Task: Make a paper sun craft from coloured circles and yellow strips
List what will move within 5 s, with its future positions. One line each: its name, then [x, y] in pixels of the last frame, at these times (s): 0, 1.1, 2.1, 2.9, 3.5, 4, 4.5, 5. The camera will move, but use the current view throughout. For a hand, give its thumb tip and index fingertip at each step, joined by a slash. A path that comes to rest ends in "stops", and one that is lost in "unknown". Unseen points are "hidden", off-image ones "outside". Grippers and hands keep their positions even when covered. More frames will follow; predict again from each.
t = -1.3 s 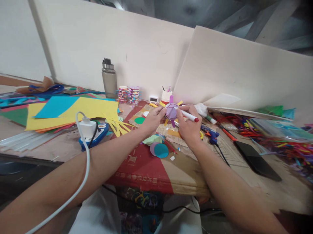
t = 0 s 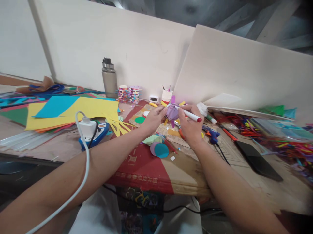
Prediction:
purple round paper craft with yellow strips: [173, 112] [172, 110] [171, 110] [171, 109] [171, 109] [170, 108] [168, 106] [170, 109]
white marker with red end: [191, 115] [187, 117] [192, 116] [190, 115] [191, 115] [187, 118] [187, 116] [184, 118]
left hand: [170, 107]/[169, 114] [169, 106]/[168, 113] [168, 106]/[168, 111] [168, 105]/[168, 109] [167, 105]/[167, 110] [167, 104]/[167, 109] [164, 102]/[164, 107] [167, 105]/[166, 110]
right hand: [180, 110]/[180, 111] [176, 112]/[176, 114] [180, 110]/[179, 112] [181, 110]/[181, 112] [181, 109]/[181, 112] [176, 112]/[176, 114] [177, 111]/[178, 114] [174, 113]/[174, 115]

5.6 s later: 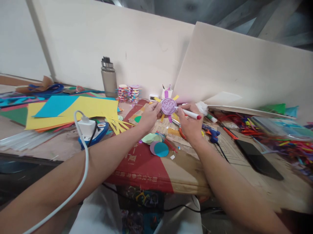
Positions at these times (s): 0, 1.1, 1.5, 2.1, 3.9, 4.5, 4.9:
purple round paper craft with yellow strips: [168, 107] [158, 105] [156, 106] [164, 113] hidden [135, 84] [134, 83]
white marker with red end: [190, 114] [181, 114] [168, 125] [168, 129] stops
left hand: [165, 102]/[163, 109] [154, 100]/[156, 102] [151, 104]/[152, 105] [160, 108]/[162, 110] unknown
right hand: [179, 108]/[180, 111] [175, 112]/[172, 110] [167, 134]/[165, 122] [165, 115]/[165, 120] [157, 124]/[155, 122] stops

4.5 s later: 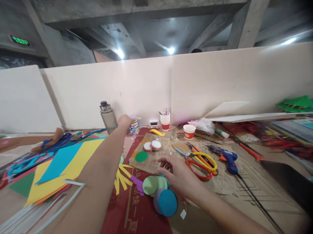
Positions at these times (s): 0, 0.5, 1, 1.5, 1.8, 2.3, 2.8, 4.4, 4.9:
white marker with red end: [174, 168] [174, 168] [174, 168] [174, 168] [174, 168] [174, 168] [174, 168] hidden [173, 151]
right hand: [159, 169]/[156, 165] [159, 171]/[155, 165] [159, 171]/[156, 166] [168, 156]/[166, 153] [170, 159]/[169, 157] [169, 179]/[173, 179] [176, 167]/[179, 171] [178, 147]/[180, 148] [189, 133]/[190, 135]

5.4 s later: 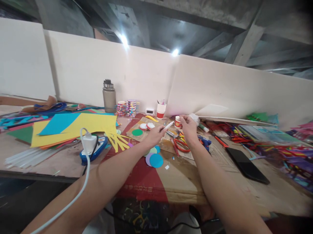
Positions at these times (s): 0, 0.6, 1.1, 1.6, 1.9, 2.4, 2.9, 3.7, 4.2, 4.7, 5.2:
white marker with red end: [167, 127] [168, 126] [168, 124] [169, 124] [169, 123] [168, 123] [167, 123] [167, 123] [168, 124] [171, 133] [173, 149]
left hand: [167, 128]/[164, 134] [168, 128]/[165, 134] [165, 128]/[167, 129] [166, 127]/[164, 133] [166, 125]/[169, 131] [166, 124]/[167, 130] [166, 126]/[167, 126] [164, 126]/[167, 124] [168, 126]/[166, 125] [159, 123]/[158, 122] [147, 115]/[147, 116]
right hand: [180, 115]/[179, 118] [175, 119]/[174, 120] [174, 119]/[174, 123] [175, 118]/[174, 119] [176, 118]/[174, 118] [175, 119]/[174, 119] [174, 119]/[173, 120] [173, 120]/[171, 120] [165, 125]/[167, 128] [171, 134]/[172, 135] [167, 140]/[170, 141]

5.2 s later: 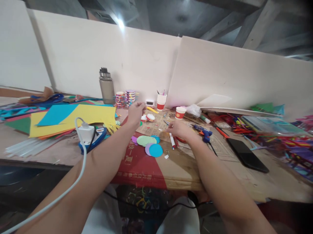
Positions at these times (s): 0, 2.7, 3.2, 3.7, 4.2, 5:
cut paper cup base with purple top: hidden hidden [159, 114] [152, 113] [150, 113] [155, 119]
cut white and red paper cup base: [151, 118] hidden [160, 114] [160, 121] [160, 126] [158, 132]
purple paper circle: hidden hidden hidden [151, 112] [149, 114] [156, 119]
left hand: [145, 105]/[146, 107] [163, 113]/[160, 122] [157, 106]/[162, 109] [148, 103]/[155, 107] [147, 104]/[155, 109] [154, 108]/[159, 117]

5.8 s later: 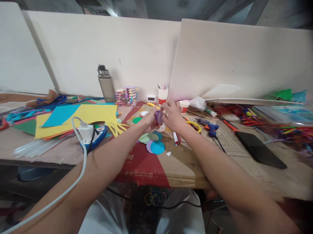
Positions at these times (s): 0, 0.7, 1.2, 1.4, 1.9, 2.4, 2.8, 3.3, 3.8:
cut paper cup base with purple top: [157, 117] [154, 116] [152, 117] [151, 120] [149, 125] [149, 125] [149, 125] [149, 125] hidden
purple paper circle: [158, 117] [159, 111] [165, 109] [163, 113] [161, 115] [150, 109] [152, 109] [151, 108] hidden
blue paper circle: [157, 148] [157, 148] [157, 148] [157, 148] [157, 148] [157, 148] [160, 142] [165, 107] [161, 109]
left hand: [157, 104]/[162, 114] [149, 102]/[161, 109] [157, 112]/[157, 114] [155, 117]/[155, 117] [160, 107]/[159, 112] [150, 106]/[150, 106] [153, 111]/[153, 104] [155, 103]/[156, 102] [158, 101]/[164, 104]
right hand: [166, 115]/[160, 111] [165, 110]/[162, 108] [168, 110]/[167, 112] [167, 111]/[166, 115] [163, 113]/[162, 112] [160, 155]/[155, 140] [165, 148]/[159, 141] [165, 111]/[162, 106] [160, 116]/[159, 104]

